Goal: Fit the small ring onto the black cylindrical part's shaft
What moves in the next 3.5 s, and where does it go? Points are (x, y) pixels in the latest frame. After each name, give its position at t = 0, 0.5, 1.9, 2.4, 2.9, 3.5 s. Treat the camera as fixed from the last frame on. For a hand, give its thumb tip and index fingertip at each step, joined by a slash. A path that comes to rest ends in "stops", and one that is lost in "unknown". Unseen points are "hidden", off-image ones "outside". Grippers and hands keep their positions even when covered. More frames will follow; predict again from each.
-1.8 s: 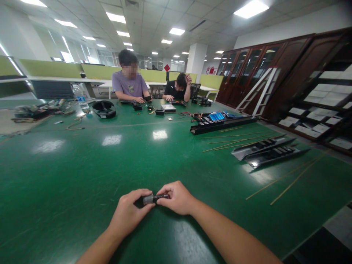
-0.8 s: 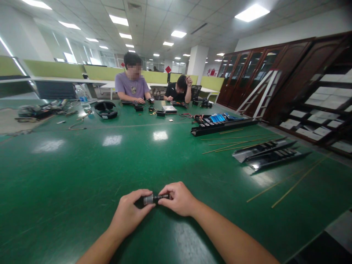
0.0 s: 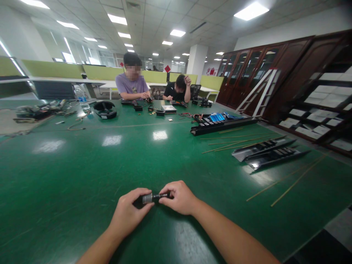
black cylindrical part with silver collar: (147, 199) (146, 198) (145, 197) (145, 197) (144, 196) (117, 189)
left hand: (151, 203)/(150, 194) (150, 202)/(150, 192) (149, 201)/(148, 191) (149, 201)/(148, 191) (149, 199)/(148, 191) (123, 191)/(122, 184)

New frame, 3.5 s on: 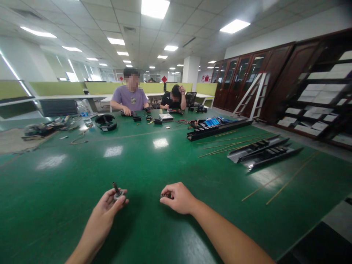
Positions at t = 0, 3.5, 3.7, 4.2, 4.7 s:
black cylindrical part with silver collar: hidden hidden hidden (147, 199) (147, 208)
right hand: (162, 201)/(161, 198) (161, 209)/(160, 204) (161, 207)/(160, 202) (161, 204)/(159, 195) (159, 216)/(155, 197)

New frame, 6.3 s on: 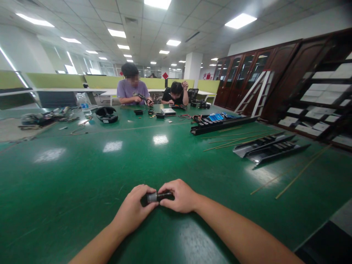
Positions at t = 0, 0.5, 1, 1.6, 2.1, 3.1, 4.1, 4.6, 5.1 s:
small dark sleeve with rings: (168, 195) (168, 195) (168, 195) (169, 194) (169, 194) (169, 191) (169, 190) stops
left hand: (155, 202)/(155, 194) (155, 202)/(155, 194) (155, 202)/(155, 194) (154, 202)/(155, 194) (155, 201)/(155, 193) (155, 199)/(155, 191) (154, 198)/(153, 189) stops
right hand: (162, 204)/(158, 196) (163, 203)/(158, 196) (163, 203)/(159, 196) (163, 203)/(160, 196) (162, 202)/(160, 196) (163, 197)/(162, 194) (163, 195)/(163, 192) (164, 194)/(164, 191) (166, 193)/(165, 190)

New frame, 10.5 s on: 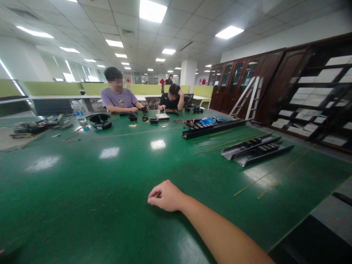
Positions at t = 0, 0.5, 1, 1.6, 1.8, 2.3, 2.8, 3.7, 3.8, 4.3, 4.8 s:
black cylindrical part with silver collar: hidden (113, 189) (134, 198) (135, 202) (135, 202) (136, 202) stops
right hand: (149, 202)/(148, 201) (150, 202)/(147, 192) (149, 207)/(145, 189) (148, 208)/(143, 194) (148, 207)/(142, 195) (147, 209)/(142, 199) (146, 207)/(142, 202) (145, 210)/(144, 203) (145, 210)/(144, 203) (145, 211)/(145, 204) (145, 208)/(145, 204)

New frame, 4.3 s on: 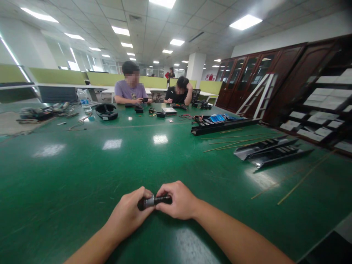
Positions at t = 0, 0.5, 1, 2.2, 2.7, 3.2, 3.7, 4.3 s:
black cylindrical part with silver collar: (149, 202) (149, 201) (148, 199) (148, 197) (146, 196) (145, 194) stops
small dark sleeve with rings: (166, 199) (166, 197) (166, 197) (167, 195) (168, 194) stops
left hand: (152, 206)/(150, 202) (154, 205)/(151, 201) (153, 204)/(151, 199) (153, 201)/(150, 196) (151, 200)/(149, 194) (149, 198)/(147, 193) (149, 197)/(148, 191) (149, 197)/(149, 188)
right hand: (158, 209)/(158, 201) (158, 205)/(158, 200) (159, 202)/(157, 199) (159, 201)/(159, 197) (161, 199)/(160, 195) (161, 198)/(161, 194) stops

